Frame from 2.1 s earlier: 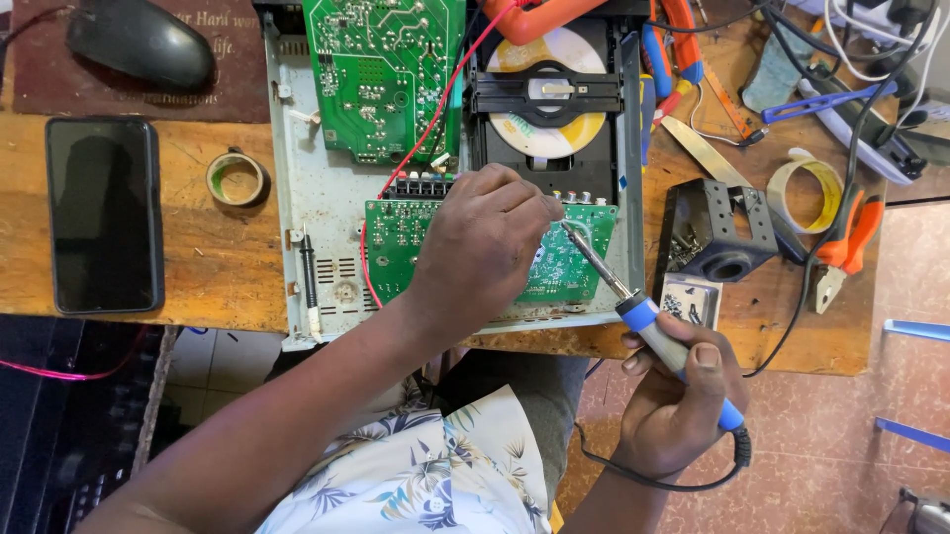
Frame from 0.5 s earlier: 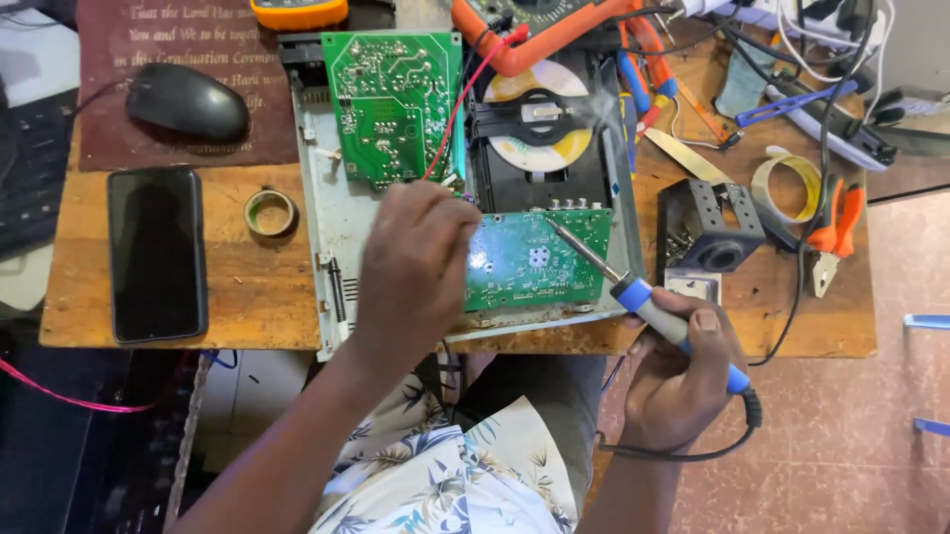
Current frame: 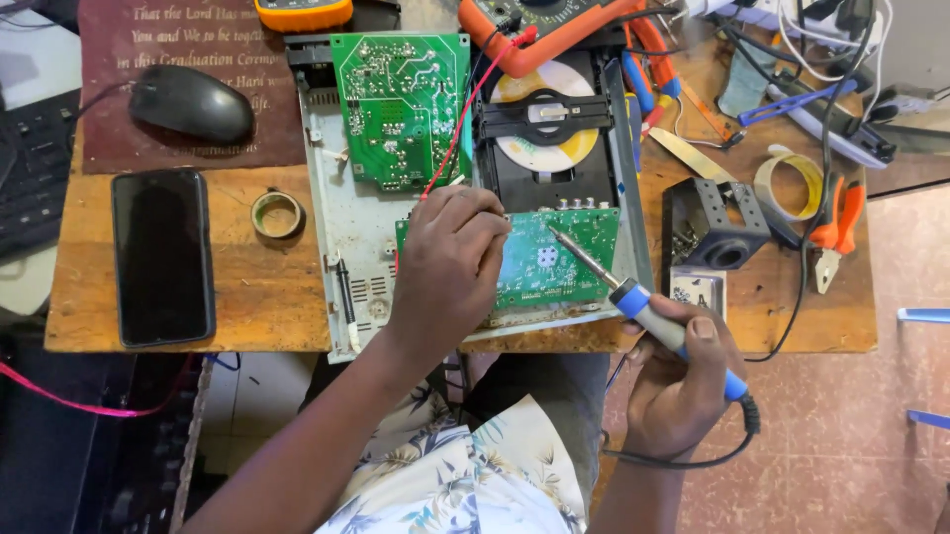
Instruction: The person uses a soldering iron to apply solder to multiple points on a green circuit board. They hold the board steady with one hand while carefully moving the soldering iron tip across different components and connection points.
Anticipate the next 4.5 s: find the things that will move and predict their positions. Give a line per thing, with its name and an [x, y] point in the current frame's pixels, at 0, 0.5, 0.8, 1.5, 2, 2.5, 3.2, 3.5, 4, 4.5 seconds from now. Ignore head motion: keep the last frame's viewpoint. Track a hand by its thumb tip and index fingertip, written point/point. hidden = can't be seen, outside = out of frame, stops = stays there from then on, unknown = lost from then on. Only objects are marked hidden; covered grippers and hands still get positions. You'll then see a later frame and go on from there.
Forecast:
blue and grey soldering iron: [634, 301] [619, 288] [621, 288] [627, 286] [626, 291] [627, 293] [622, 295] stops
right hand: [702, 323]/[657, 306] [687, 306]/[642, 293] [687, 306]/[641, 296] [688, 309]/[648, 297] [687, 315]/[649, 304] [688, 318]/[650, 306] [682, 322]/[641, 310] [670, 329]/[638, 314] stops

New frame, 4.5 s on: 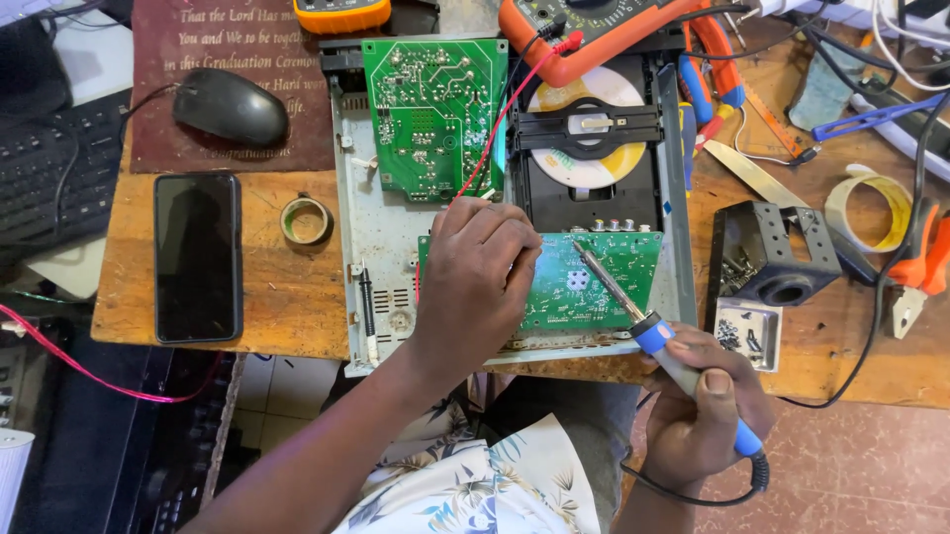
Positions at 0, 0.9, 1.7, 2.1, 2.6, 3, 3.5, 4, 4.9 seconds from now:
blue and grey soldering iron: [655, 337] [602, 316] [581, 309] [559, 313] stops
left hand: [534, 241]/[534, 250] [412, 250]/[418, 251] [421, 247]/[425, 251] [414, 245]/[421, 245] [413, 245]/[422, 247] [421, 247]/[428, 247] stops
right hand: [709, 377]/[675, 356] [676, 334]/[633, 322] [651, 326]/[617, 324] [623, 329]/[587, 320] [617, 332]/[585, 326] [617, 330]/[586, 319] [618, 329]/[589, 318] [609, 330]/[590, 321] [607, 330]/[588, 321]

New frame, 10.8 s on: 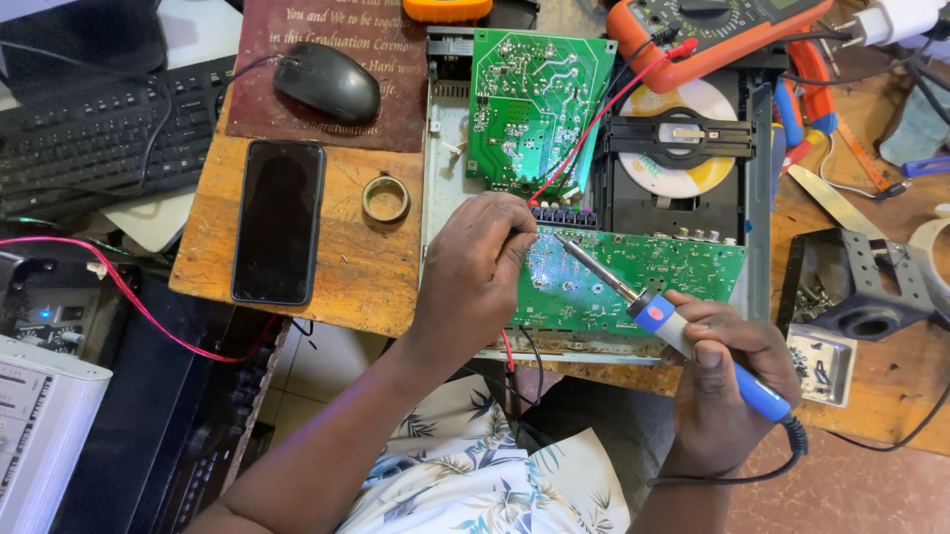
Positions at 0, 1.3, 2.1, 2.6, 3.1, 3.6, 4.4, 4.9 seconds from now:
left hand: [525, 230]/[531, 240] [539, 233]/[540, 237] [538, 233]/[538, 233] [539, 235]/[539, 234] [531, 232]/[538, 238] [531, 232]/[535, 240] [539, 234]/[538, 241] [548, 236]/[544, 240]
right hand: [707, 344]/[697, 338] [710, 341]/[698, 340] [724, 343]/[707, 344] stops

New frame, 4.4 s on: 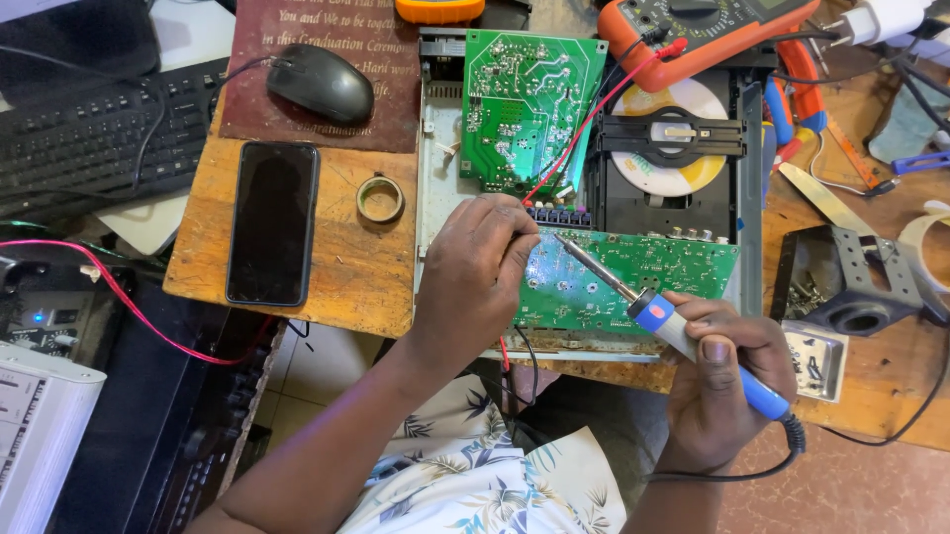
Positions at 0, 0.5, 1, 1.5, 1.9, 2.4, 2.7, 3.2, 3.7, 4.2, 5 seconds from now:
blue and grey soldering iron: [655, 314] [655, 315] [653, 315] [654, 316] [685, 325] [664, 316] stops
right hand: [715, 342]/[700, 337] [718, 339]/[700, 337] [720, 343]/[700, 337] [719, 340]/[700, 337] [751, 351]/[727, 347] [729, 343]/[710, 340] [728, 341]/[711, 339] [721, 347]/[703, 339] [719, 342]/[707, 338] [712, 341]/[702, 338] [720, 339]/[704, 337]

